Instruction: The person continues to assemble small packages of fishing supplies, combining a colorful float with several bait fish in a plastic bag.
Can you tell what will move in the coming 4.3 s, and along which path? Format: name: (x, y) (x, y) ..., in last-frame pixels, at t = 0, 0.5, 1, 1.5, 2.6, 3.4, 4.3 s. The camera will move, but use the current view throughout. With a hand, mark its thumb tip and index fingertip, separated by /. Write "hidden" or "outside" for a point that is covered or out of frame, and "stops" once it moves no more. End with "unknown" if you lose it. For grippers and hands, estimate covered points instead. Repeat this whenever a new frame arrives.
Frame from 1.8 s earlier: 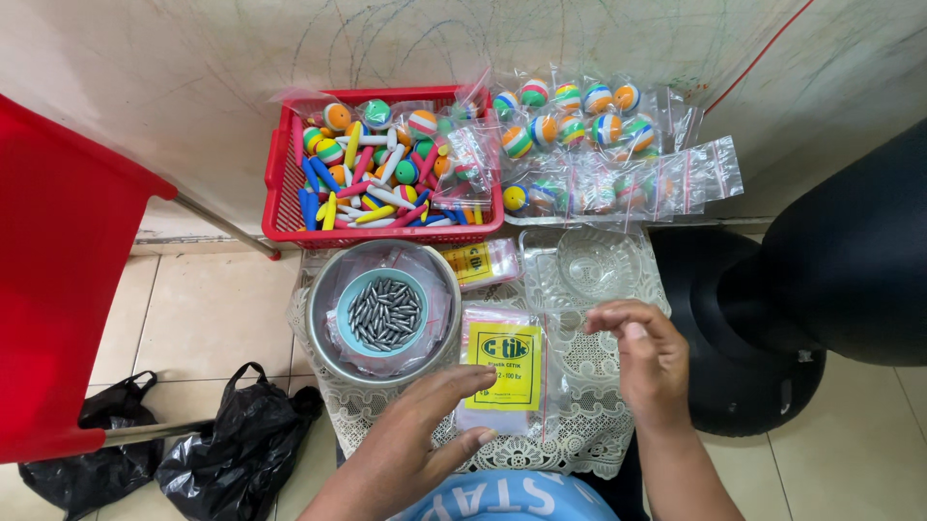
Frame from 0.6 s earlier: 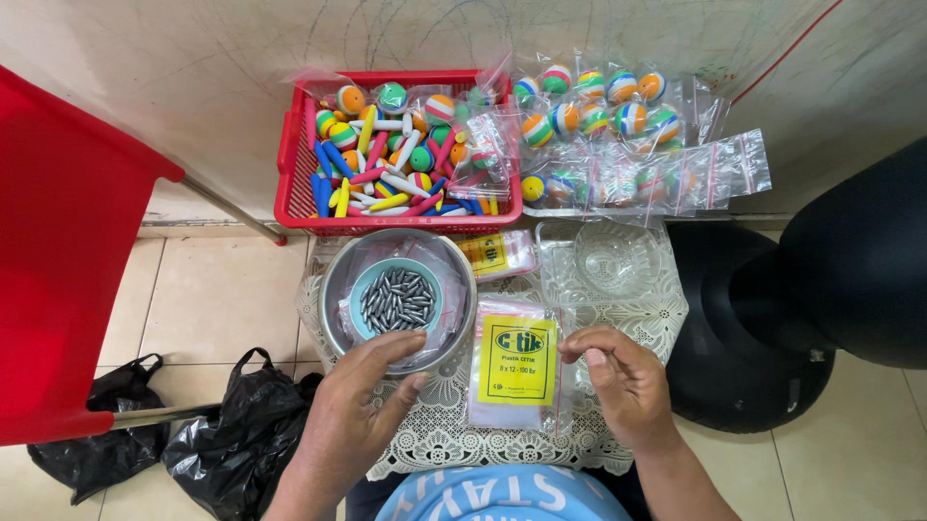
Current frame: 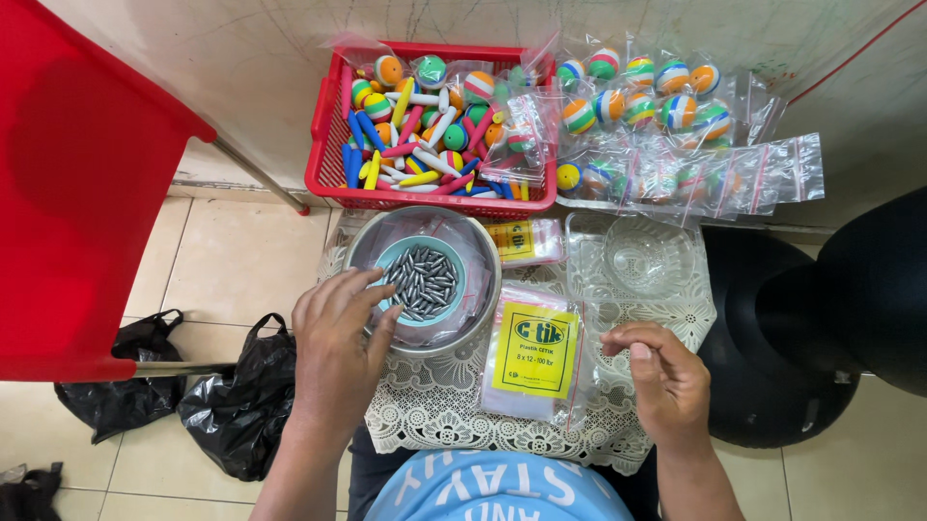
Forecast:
bagged striped float with orange end: (578, 114) (578, 114) (578, 114) (578, 114) (578, 114) (578, 114) (596, 48)
left hand: (398, 311)/(393, 290) (450, 341)/(444, 330) (502, 378)/(502, 366) (429, 315)/(430, 309) (443, 317)/(443, 310) (452, 323)/(450, 312) (431, 299)/(432, 294)
right hand: (634, 349)/(614, 344) (590, 352)/(599, 352) (612, 354)/(609, 354) (573, 255)/(575, 234) (680, 82)/(673, 83) (593, 171)/(596, 125) (657, 30)/(662, 32)

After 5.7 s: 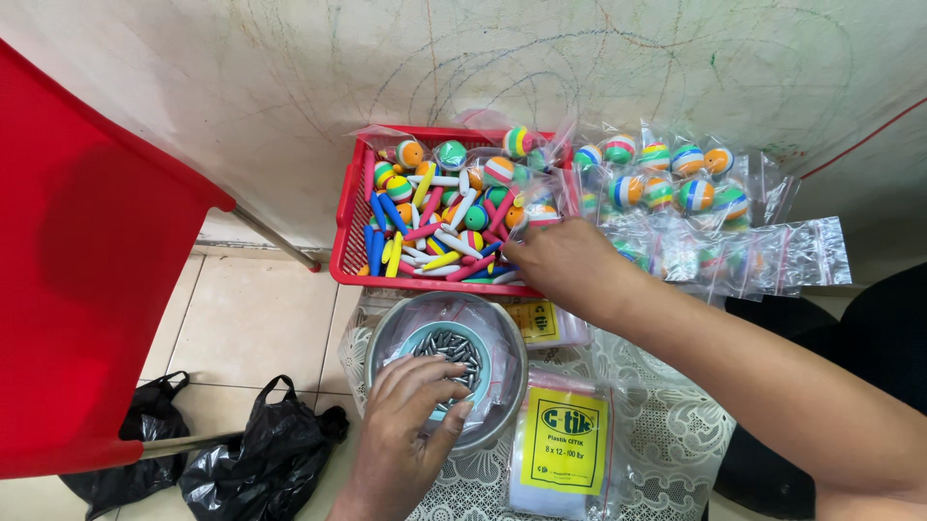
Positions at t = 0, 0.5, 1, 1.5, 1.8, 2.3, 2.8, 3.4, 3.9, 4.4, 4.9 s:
bagged striped float with green end: (542, 214) (493, 159) (435, 94) (436, 118) (436, 130) stops
left hand: (463, 405)/(465, 395) (456, 404)/(458, 395) (440, 400)/(443, 389) (437, 403)/(441, 394) (439, 410)/(440, 396) (495, 426)/(493, 413) (487, 433)/(488, 418) (456, 420)/(454, 410) (437, 411)/(436, 402) (474, 426)/(467, 417) (448, 408)/(445, 402)
right hand: (530, 260)/(522, 258) (541, 215)/(529, 211) (445, 59)/(445, 56) (417, 128)/(428, 96) (500, 83)/(521, 41) (629, 407)/(637, 374) (612, 424)/(617, 391) (623, 415)/(626, 394) (606, 424)/(606, 405) (611, 405)/(608, 386) (528, 249)/(522, 244)

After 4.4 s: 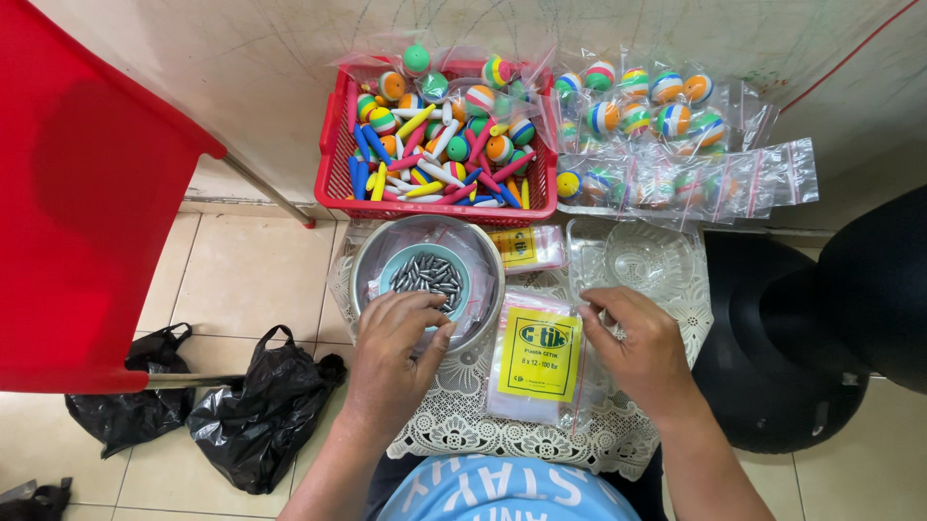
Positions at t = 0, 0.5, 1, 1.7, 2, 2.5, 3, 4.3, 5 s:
rainbow striped ball float: (500, 149) (500, 149) (496, 141) (436, 278) stops
small clear zip bag: hidden hidden hidden hidden hidden hidden hidden (538, 336) (546, 374)
left hand: (451, 329)/(445, 322) (426, 312)/(425, 310) (410, 293)/(408, 290) (498, 374)/(494, 365) (565, 416)/(554, 346) (555, 416)/(538, 340) (555, 415)/(537, 340) (543, 335)/(541, 334) (550, 367)/(543, 368)
right hand: (582, 313)/(581, 298) (508, 174)/(503, 171) (488, 176)/(491, 159) (621, 324)/(606, 313) (608, 386)/(590, 351) (576, 375)/(581, 345) (581, 385)/(587, 358) (552, 381)/(546, 389) (571, 353)/(564, 348)

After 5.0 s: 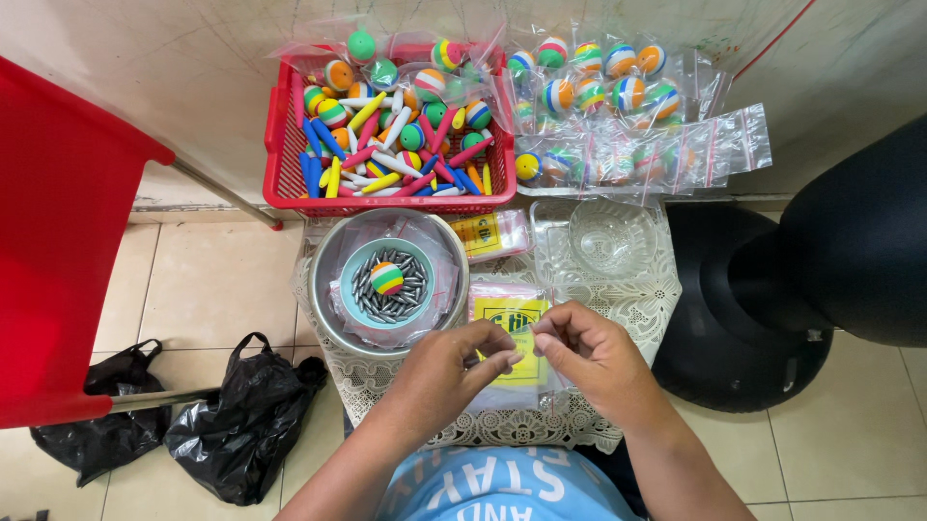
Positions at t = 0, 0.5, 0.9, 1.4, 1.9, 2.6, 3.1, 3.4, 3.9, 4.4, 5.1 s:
small clear zip bag: (514, 365) (509, 362) (528, 367) (525, 370) (526, 379) (526, 355) (532, 356) (525, 361) (525, 353) (521, 353) (530, 365)
left hand: (517, 358)/(511, 359) (491, 351)/(484, 355) (527, 335)/(515, 321) (526, 339)/(518, 339) (534, 351)/(530, 352) (521, 344)/(519, 325) (518, 350)/(517, 323) (528, 344)/(529, 354) (519, 336)/(520, 338) (519, 342)/(508, 333) (526, 367)/(528, 333)
right hand: (538, 342)/(532, 337) (544, 335)/(542, 335) (536, 338)/(534, 336) (536, 341)/(533, 355) (541, 345)/(561, 382) (563, 358)/(575, 316) (541, 355)/(543, 334) (534, 356)/(529, 379) (536, 356)/(521, 358) (550, 372)/(574, 332) (551, 355)/(548, 358)

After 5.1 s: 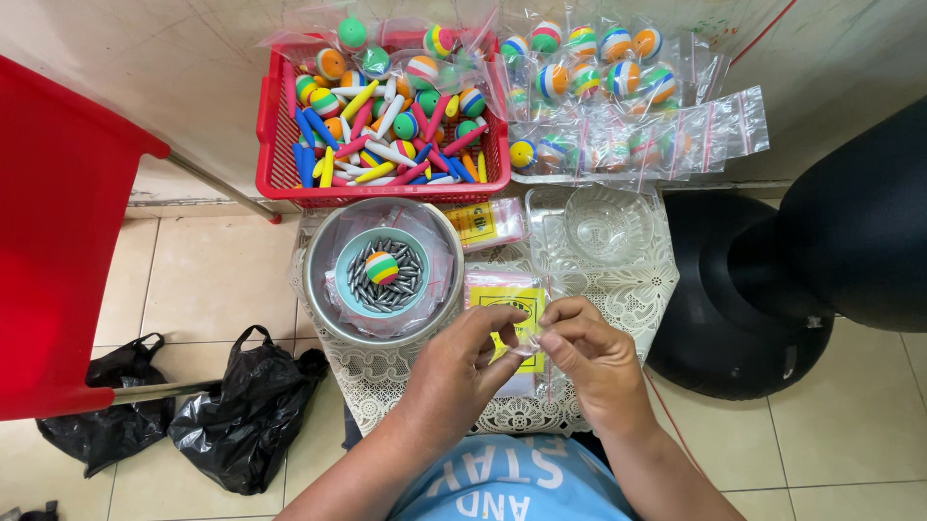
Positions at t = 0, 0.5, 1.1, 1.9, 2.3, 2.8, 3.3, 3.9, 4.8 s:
small clear zip bag: (524, 352) (521, 348) (517, 347) (504, 334) (521, 350) (517, 339) (523, 340) (510, 342) (439, 330)
left hand: (520, 353)/(522, 320) (528, 350)/(525, 350) (523, 332)/(515, 339) (499, 299)/(490, 311) (529, 370)/(510, 290) (511, 368)/(517, 300) (499, 346)/(517, 306) (503, 349)/(517, 307) (478, 350)/(438, 294)
right hand: (545, 342)/(543, 344) (537, 360)/(531, 338) (516, 368)/(520, 358) (520, 365)/(527, 376) (548, 327)/(498, 331) (511, 344)/(496, 332) (503, 351)/(505, 310) (500, 347)/(483, 348) (469, 365)/(451, 327)

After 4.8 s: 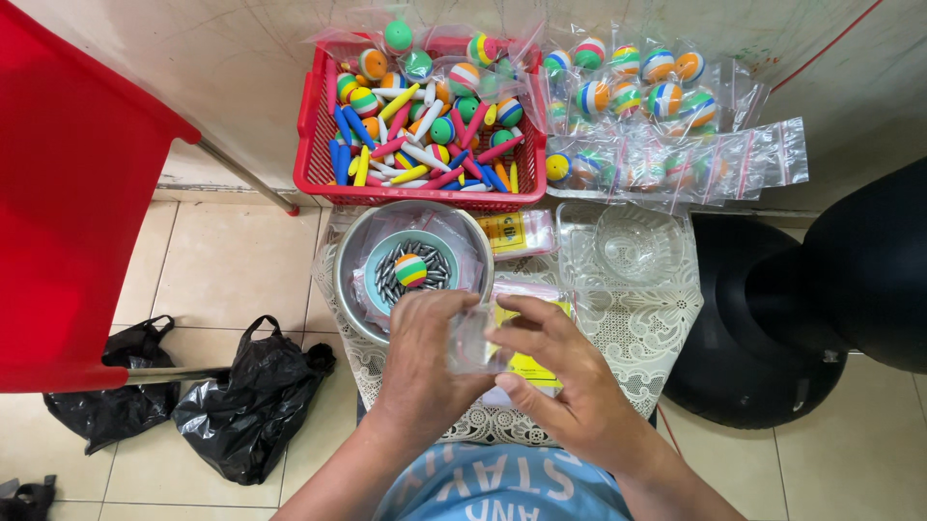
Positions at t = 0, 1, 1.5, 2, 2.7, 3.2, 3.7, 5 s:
rainbow striped ball float: (411, 271) (457, 246) (463, 271) (469, 299) (464, 300) (474, 313) hidden (491, 325)
small clear zip bag: (472, 339) (397, 289) (471, 292) (490, 283) (494, 289) (506, 306) (526, 308) (518, 315)
left hand: (506, 361)/(473, 302) (427, 291)/(377, 253) (491, 301)/(460, 263) (485, 320)/(437, 240) (501, 311)/(485, 271) (524, 289)/(529, 277) (533, 297)/(537, 293) (531, 307)/(532, 306)
right hand: (504, 377)/(486, 338) (454, 267)/(451, 226) (450, 346)/(468, 297) (553, 292)/(531, 290) (548, 298)/(530, 291) (541, 303)/(530, 300) (541, 306)/(543, 297) (528, 315)/(526, 311)

